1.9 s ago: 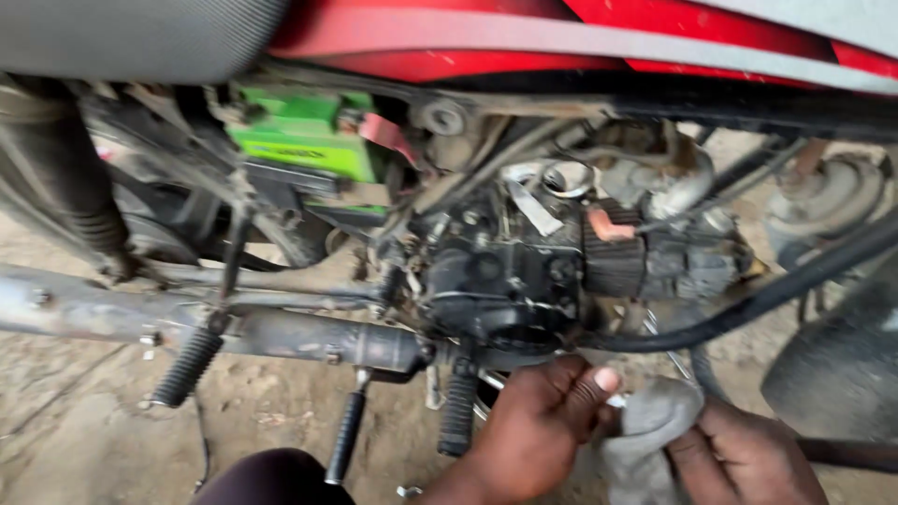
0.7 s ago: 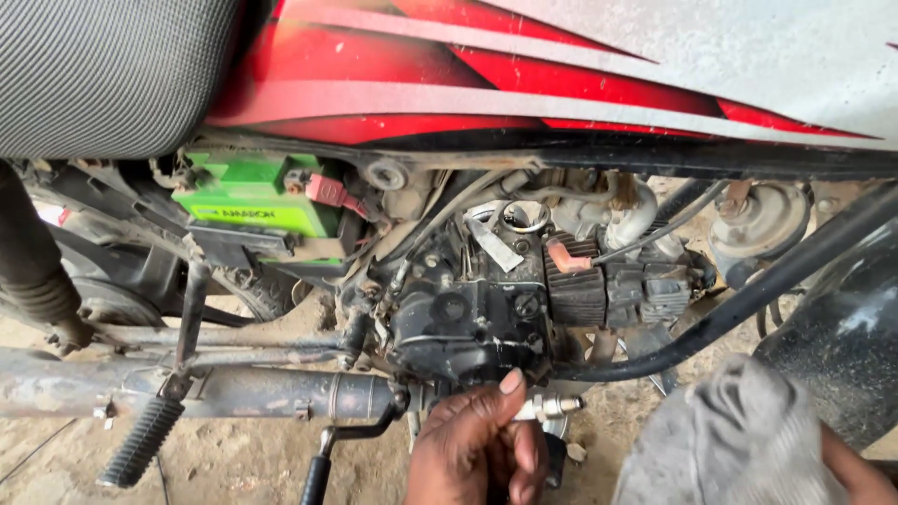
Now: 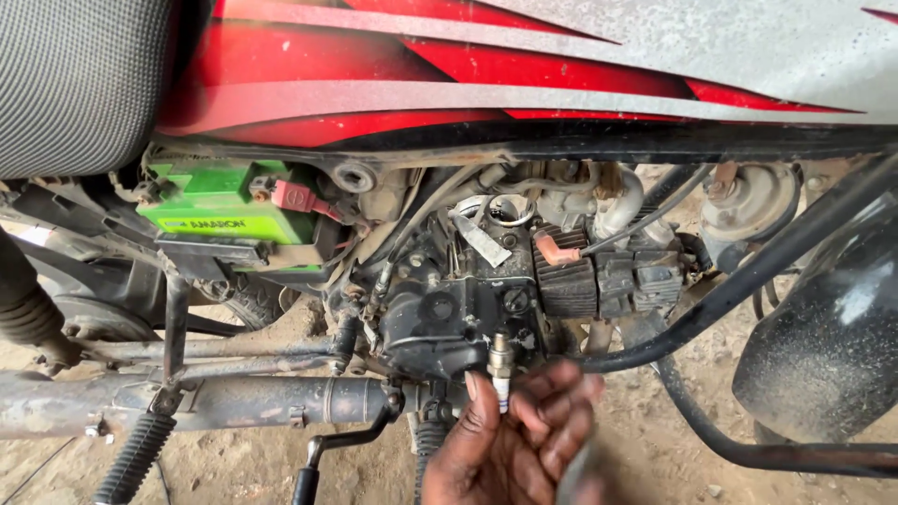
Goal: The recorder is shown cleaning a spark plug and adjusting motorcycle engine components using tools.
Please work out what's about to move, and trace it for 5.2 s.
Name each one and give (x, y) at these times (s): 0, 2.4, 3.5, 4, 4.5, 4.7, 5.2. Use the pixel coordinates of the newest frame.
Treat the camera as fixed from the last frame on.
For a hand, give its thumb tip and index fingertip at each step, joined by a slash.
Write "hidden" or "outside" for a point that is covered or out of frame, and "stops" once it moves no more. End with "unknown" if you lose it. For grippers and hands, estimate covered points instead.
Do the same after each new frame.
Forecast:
spark plug: (501, 373) hidden hidden hidden hidden (573, 427) (592, 445)
grey cloth rag: (578, 480) hidden hidden hidden hidden (693, 444) (650, 456)
right hand: (594, 409)/(570, 411) (710, 448)/(669, 388) unknown

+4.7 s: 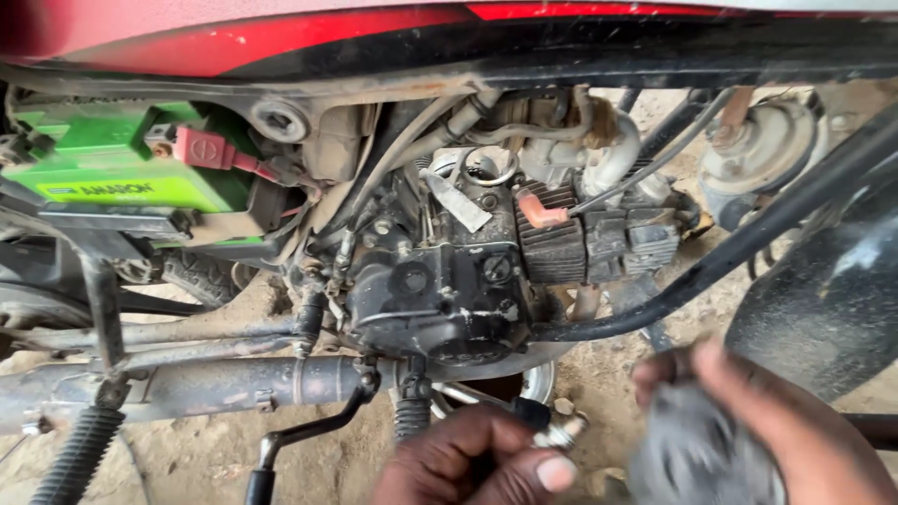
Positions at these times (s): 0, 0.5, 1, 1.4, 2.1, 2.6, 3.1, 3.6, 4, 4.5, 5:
spark plug: (558, 435) (580, 474) (522, 404) (501, 393) (494, 393) outside (560, 495) (552, 491) (562, 495) (566, 503) (551, 471)
grey cloth rag: (697, 452) (645, 455) (567, 476) (526, 486) (618, 462) outside outside (662, 453) (657, 485) (638, 491) (630, 458)
left hand: (558, 464)/(546, 460) (563, 488)/(555, 471) (512, 430)/(521, 442) (469, 405)/(494, 414) (467, 413)/(471, 428) outside outside outside outside outside outside/(546, 478)
right hand: (709, 369)/(654, 388) (670, 405)/(642, 380) (644, 419)/(618, 382) (577, 478)/(594, 437) (711, 367)/(693, 343) (676, 500)/(652, 384) outside/(602, 484) (673, 434)/(628, 394) (649, 463)/(617, 440) (620, 482)/(610, 453) (648, 402)/(624, 384)

